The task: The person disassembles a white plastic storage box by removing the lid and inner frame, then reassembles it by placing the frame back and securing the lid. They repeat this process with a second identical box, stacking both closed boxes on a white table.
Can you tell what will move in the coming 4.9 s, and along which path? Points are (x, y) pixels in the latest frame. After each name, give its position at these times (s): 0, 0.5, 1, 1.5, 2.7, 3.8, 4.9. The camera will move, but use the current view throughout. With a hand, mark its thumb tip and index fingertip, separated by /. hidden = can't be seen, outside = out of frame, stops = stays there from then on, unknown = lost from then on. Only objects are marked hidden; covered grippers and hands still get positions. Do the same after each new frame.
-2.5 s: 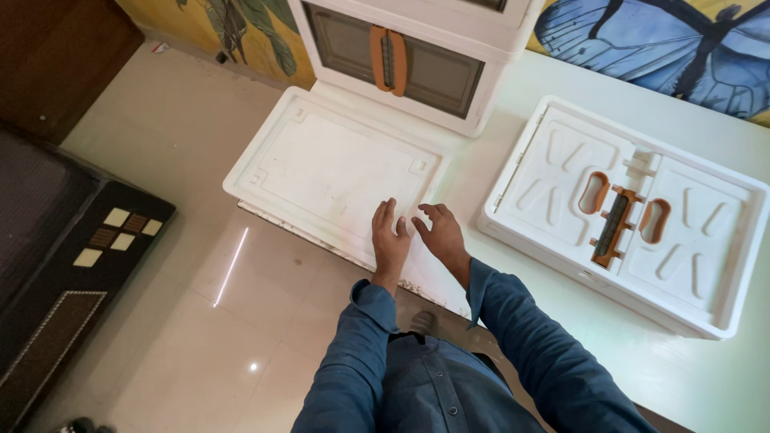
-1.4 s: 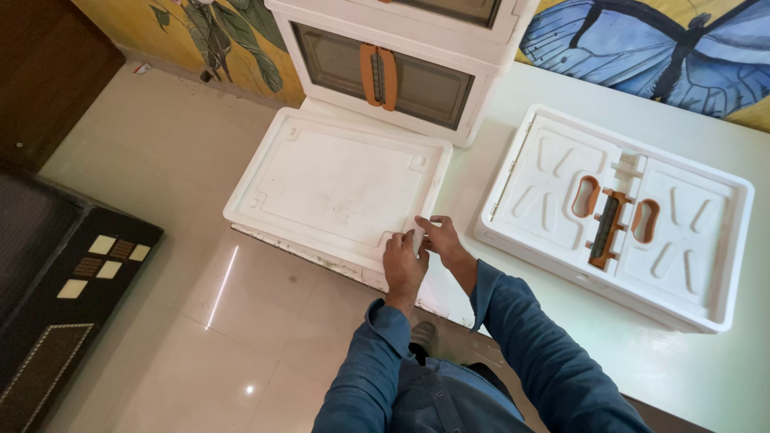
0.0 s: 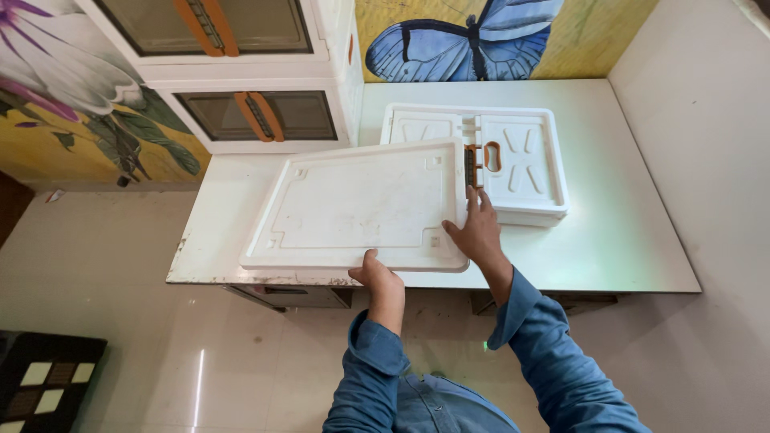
white plastic lid: (361, 207) (395, 192) (439, 165) (471, 163) (481, 111) (470, 148) (470, 143)
left hand: (374, 249)/(362, 257) (403, 233)/(391, 238) (457, 231)/(444, 231) (461, 222)/(460, 208) (479, 172)/(480, 159) (470, 209)/(469, 196) (469, 203)/(470, 193)
right hand: (441, 220)/(467, 187) (435, 264)/(435, 243) (489, 237)/(492, 218) (521, 236)/(525, 217) (504, 174)/(507, 160) (488, 208)/(489, 197) (489, 202)/(490, 191)

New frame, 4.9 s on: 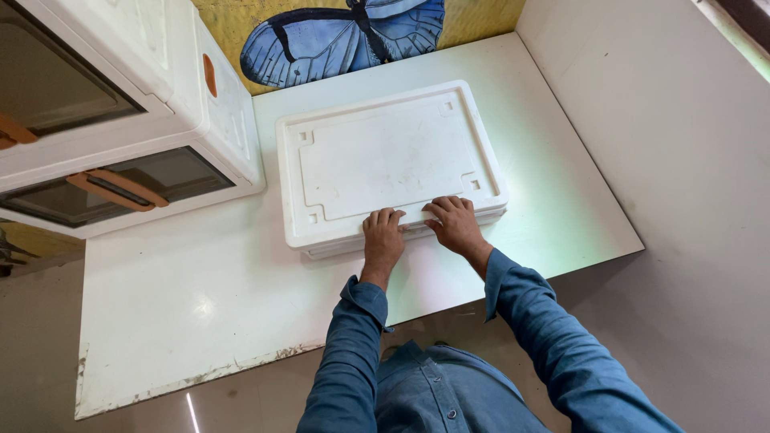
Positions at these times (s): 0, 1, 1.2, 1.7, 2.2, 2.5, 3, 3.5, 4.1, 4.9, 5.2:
white plastic lid: (387, 162) (392, 166) (392, 164) (396, 166) (395, 169) (401, 166) (413, 164) (409, 161) stops
left hand: (406, 226)/(404, 215) (402, 236)/(411, 218) (403, 236)/(411, 218) (412, 234)/(414, 215) (412, 232)/(415, 213) (415, 233)/(421, 212) (427, 233)/(433, 209) (420, 229)/(422, 207) (403, 232)/(412, 211) (410, 232)/(418, 210) (412, 230)/(422, 211)
right hand: (427, 222)/(425, 208) (438, 230)/(434, 214) (439, 230)/(435, 214) (438, 229)/(433, 208) (437, 229)/(434, 205) (443, 225)/(441, 202) (452, 225)/(453, 200) (431, 225)/(437, 206) (425, 227)/(431, 211) (429, 224)/(437, 207) (433, 225)/(440, 209)

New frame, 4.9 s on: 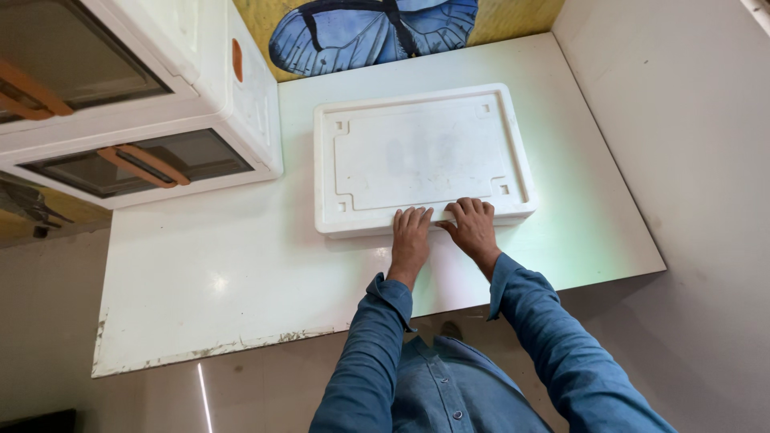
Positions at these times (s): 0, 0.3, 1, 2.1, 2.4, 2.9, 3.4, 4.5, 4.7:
white plastic lid: (421, 156) (422, 158) (425, 156) (429, 155) (424, 147) (415, 144) (405, 143) (433, 134) (447, 125)
collapsed white storage box base: (421, 174) (421, 174) (421, 174) (421, 174) (421, 174) (395, 157) (385, 154) (416, 141) (430, 130)
left hand: (420, 231)/(430, 209) (422, 229)/(434, 211) (419, 232)/(430, 207) (336, 218)/(323, 214) (322, 215)/(325, 209) (332, 206)/(325, 202) (325, 210)/(320, 202) (343, 189)/(340, 185) (355, 179)/(353, 175)
right hand: (440, 224)/(449, 208) (444, 226)/(452, 210) (445, 224)/(452, 208) (353, 237)/(347, 208) (336, 228)/(339, 205) (330, 221)/(328, 206) (327, 222)/(323, 210) (351, 204)/(344, 187) (360, 192)/(356, 175)

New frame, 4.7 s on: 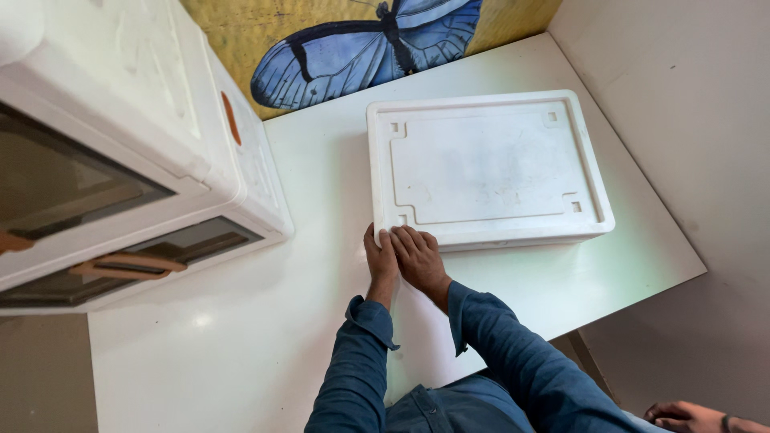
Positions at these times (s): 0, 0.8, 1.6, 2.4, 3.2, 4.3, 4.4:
white plastic lid: (485, 166) (509, 122) (517, 125) (542, 105) (544, 105) (449, 174) (449, 174)
collapsed white storage box base: (481, 183) (498, 153) (502, 152) (523, 135) (526, 131) (452, 206) (452, 206)
left hand: (382, 231)/(375, 223) (390, 184)/(387, 178) (451, 206)/(450, 209) (450, 182)/(457, 188) (446, 170)/(446, 178) (195, 383)/(188, 365) (185, 410)/(177, 390)
right hand: (395, 250)/(390, 233) (408, 205)/(400, 182) (464, 214)/(470, 187) (465, 189)/(477, 163) (463, 179)/(474, 153) (232, 338)/(221, 303) (217, 359)/(205, 325)

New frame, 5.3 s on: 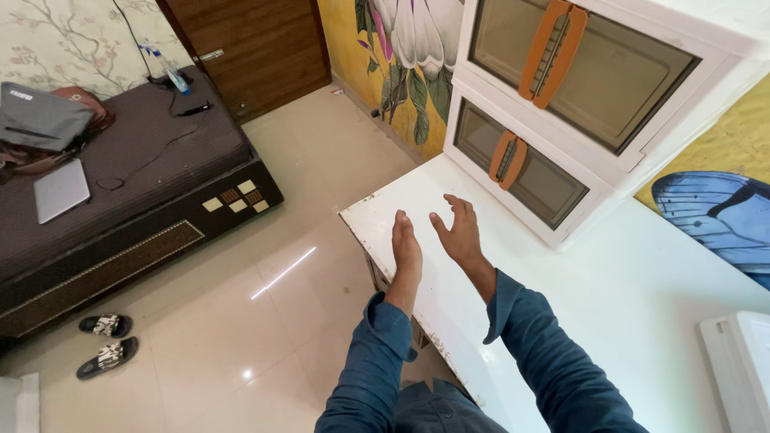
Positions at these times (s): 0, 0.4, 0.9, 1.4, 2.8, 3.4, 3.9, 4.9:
white storage box with orange door handles: (577, 66) (577, 66) (577, 66) (577, 66) (577, 66) outside outside outside
left hand: (405, 218)/(402, 210) (406, 205)/(403, 199) (433, 189)/(429, 181) (492, 157)/(488, 147) (536, 51)/(543, 22) (591, 24)/outside (602, 28)/outside (603, 7)/outside
right hand: (432, 216)/(447, 196) (434, 203)/(449, 182) (467, 184)/(485, 163) (524, 166)/(545, 147) (569, 57)/(594, 33) (608, 9)/outside outside/(639, 7) outside

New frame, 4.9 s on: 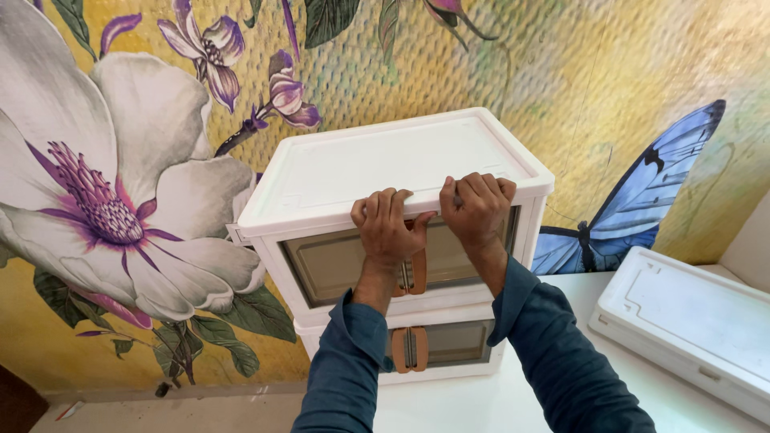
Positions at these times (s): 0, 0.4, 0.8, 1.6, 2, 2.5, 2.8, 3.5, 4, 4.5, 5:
white storage box with orange door handles: (395, 216) (405, 186) (452, 198) (567, 289) (661, 386) outside outside outside stops
left hand: (437, 207)/(406, 191) (452, 187)/(420, 169) (502, 199)/(468, 178) (703, 338)/(643, 297) outside outside outside outside outside outside outside
right hand: (450, 175)/(455, 193) (478, 152)/(481, 178) (534, 164)/(536, 194) (766, 293)/(767, 329) outside outside outside outside outside outside outside

